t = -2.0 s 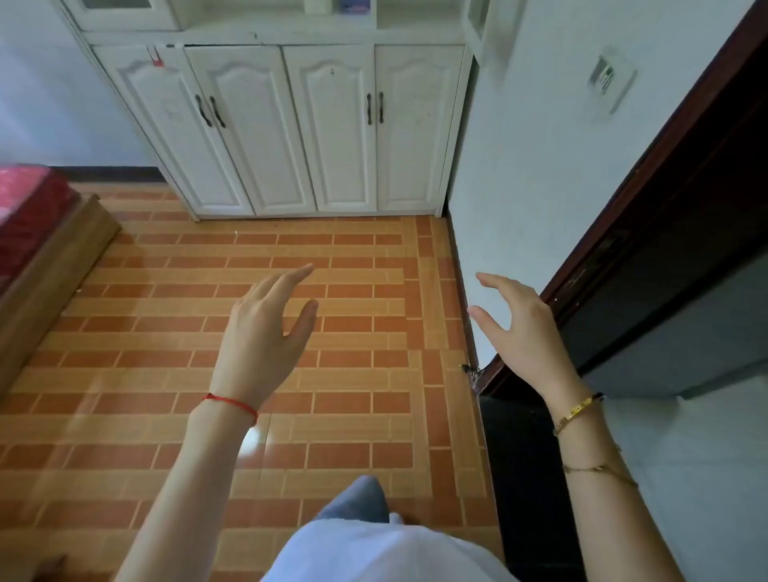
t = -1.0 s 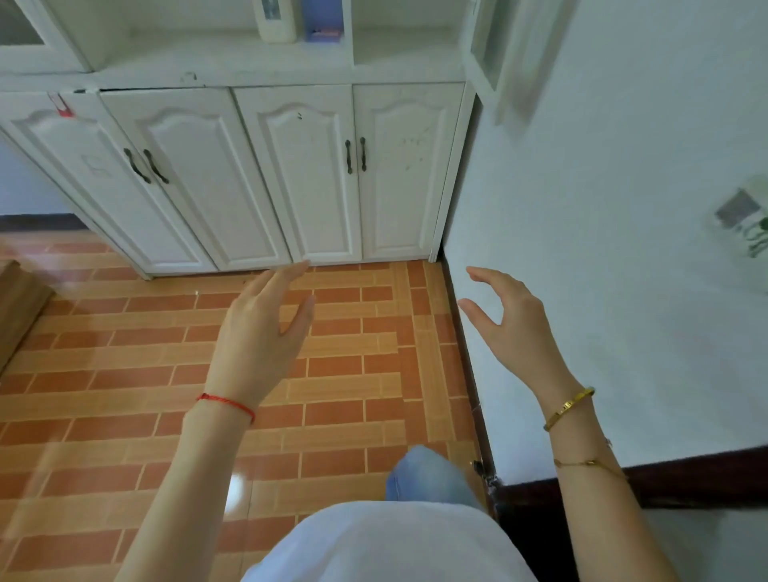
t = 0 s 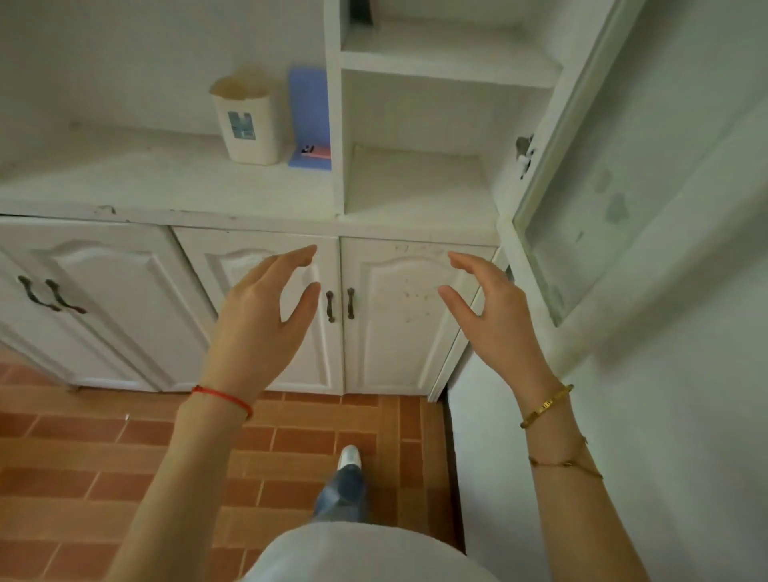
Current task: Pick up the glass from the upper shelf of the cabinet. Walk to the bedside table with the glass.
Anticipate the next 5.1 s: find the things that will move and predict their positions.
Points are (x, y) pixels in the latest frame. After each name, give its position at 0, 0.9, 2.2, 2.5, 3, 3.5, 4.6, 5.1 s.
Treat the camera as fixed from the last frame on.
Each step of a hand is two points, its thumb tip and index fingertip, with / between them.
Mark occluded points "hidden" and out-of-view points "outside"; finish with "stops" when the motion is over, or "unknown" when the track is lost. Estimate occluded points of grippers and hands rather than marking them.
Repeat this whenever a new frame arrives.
clear drinking glass: hidden outside outside outside outside outside (338, 162) (288, 217)
left hand: (315, 287)/(313, 249) outside outside outside outside outside (254, 202)/(249, 186) (217, 265)/(205, 251)
right hand: (442, 287)/(449, 254) outside outside outside outside outside (329, 180)/(339, 148) (289, 237)/(284, 203)

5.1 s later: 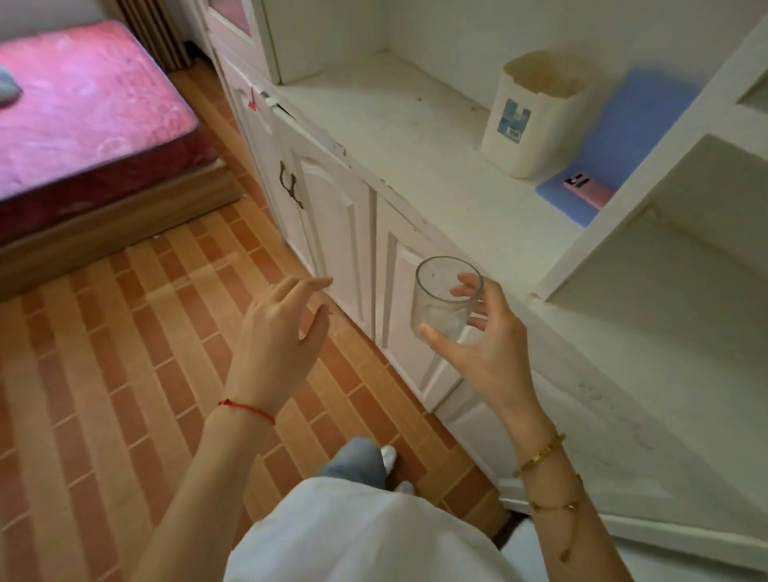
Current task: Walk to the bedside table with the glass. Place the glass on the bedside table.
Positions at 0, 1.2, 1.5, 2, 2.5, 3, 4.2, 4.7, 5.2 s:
clear drinking glass: (444, 299) (122, 167) (56, 134) outside outside outside outside outside outside
left hand: (324, 309)/(329, 282) (31, 230)/(22, 215) outside outside outside outside outside outside outside
right hand: (420, 329)/(454, 277) (120, 191)/(119, 152) (58, 155)/(47, 119) outside outside outside outside outside outside

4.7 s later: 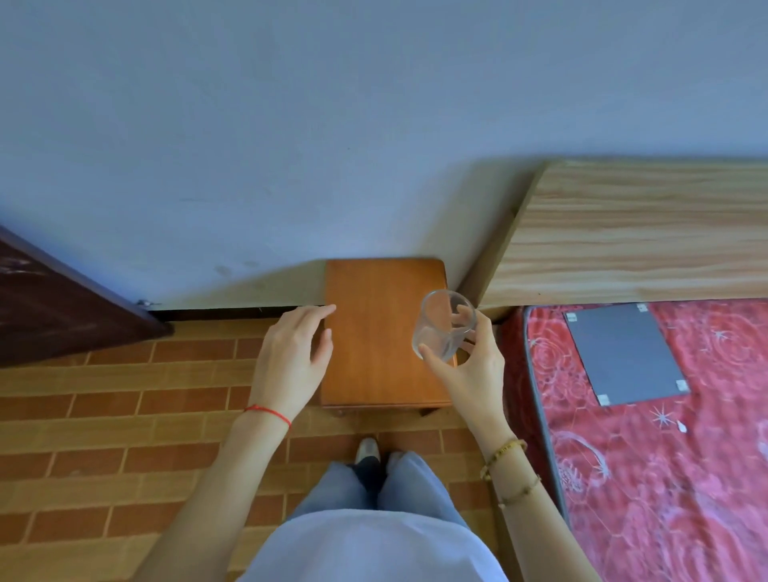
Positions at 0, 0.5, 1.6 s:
clear drinking glass: (443, 326) (416, 282) (395, 285)
left hand: (326, 331)/(330, 309) (350, 302)/(348, 285) (356, 327)/(350, 315)
right hand: (423, 347)/(457, 309) (402, 296)/(424, 269) (387, 295)/(402, 278)

